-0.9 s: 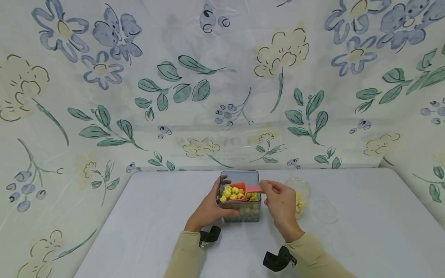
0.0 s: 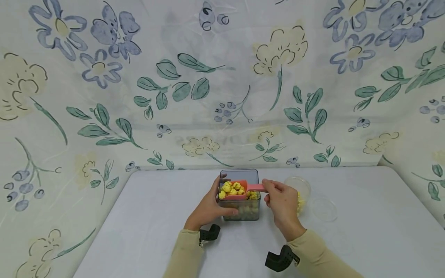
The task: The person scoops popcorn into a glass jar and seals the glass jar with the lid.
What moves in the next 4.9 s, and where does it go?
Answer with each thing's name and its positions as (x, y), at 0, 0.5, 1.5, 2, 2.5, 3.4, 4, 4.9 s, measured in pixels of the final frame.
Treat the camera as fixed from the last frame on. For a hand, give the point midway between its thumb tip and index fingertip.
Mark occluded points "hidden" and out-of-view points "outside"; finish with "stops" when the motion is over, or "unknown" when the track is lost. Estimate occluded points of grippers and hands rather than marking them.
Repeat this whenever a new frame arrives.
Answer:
pink plastic scoop: (242, 189) (243, 188) (252, 183) (255, 183) (263, 180) (285, 178) (299, 179) (314, 182)
right hand: (252, 179) (254, 179) (263, 176) (268, 175) (276, 173) (299, 171) (314, 173) (329, 175)

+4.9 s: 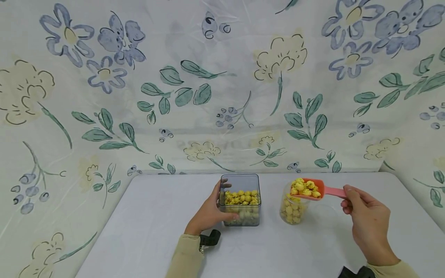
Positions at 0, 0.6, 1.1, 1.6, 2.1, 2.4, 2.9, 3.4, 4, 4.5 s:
pink plastic scoop: (316, 189) (320, 191) (322, 190) (324, 190) (325, 189) (326, 188) (318, 181) (301, 178) (276, 176) (261, 180)
right hand: (331, 183) (336, 184) (338, 183) (340, 181) (342, 179) (343, 178) (333, 176) (314, 176) (286, 171) (266, 174)

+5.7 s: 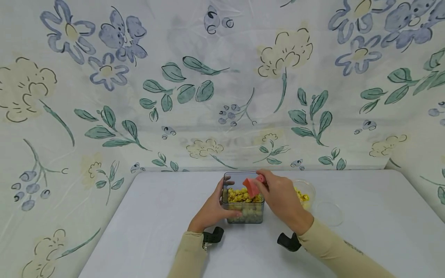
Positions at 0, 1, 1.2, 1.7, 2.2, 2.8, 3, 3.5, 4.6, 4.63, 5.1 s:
pink plastic scoop: (252, 187) (247, 189) (245, 188) (245, 190) (240, 186) (240, 187) (240, 188) (237, 191) stops
right hand: (243, 178) (235, 185) (233, 185) (234, 185) (230, 184) (230, 186) (230, 187) (227, 187) (226, 188) (228, 188) (229, 184)

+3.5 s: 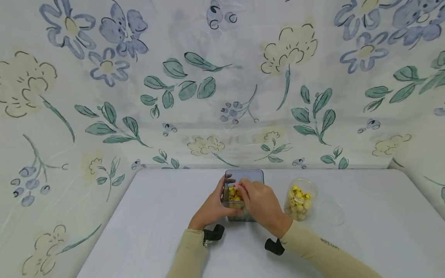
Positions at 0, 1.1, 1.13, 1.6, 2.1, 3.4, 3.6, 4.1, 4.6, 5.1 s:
right hand: (228, 186) (228, 187) (229, 186) (230, 182) (227, 184) (235, 180) (237, 177) (248, 175) (254, 175) (252, 177)

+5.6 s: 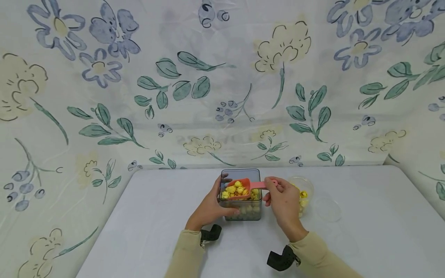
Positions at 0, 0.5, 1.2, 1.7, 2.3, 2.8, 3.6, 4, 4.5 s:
pink plastic scoop: (244, 188) (246, 188) (255, 182) (266, 180) (283, 178) (302, 181) (322, 186) (324, 187) (327, 184)
right hand: (254, 177) (258, 178) (268, 175) (279, 172) (297, 172) (318, 175) (338, 180) (339, 178) (343, 173)

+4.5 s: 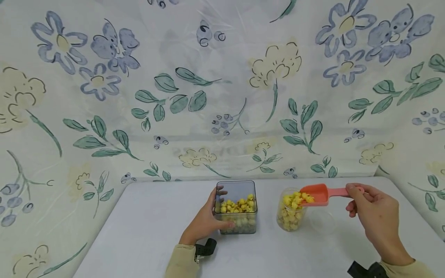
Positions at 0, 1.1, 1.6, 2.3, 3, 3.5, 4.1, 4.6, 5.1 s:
pink plastic scoop: (321, 195) (302, 184) (278, 185) (259, 188) (248, 190) (244, 191) (240, 195) (235, 197) (230, 198)
right hand: (335, 183) (316, 176) (291, 174) (267, 176) (252, 177) (241, 179) (232, 183) (225, 184) (221, 188)

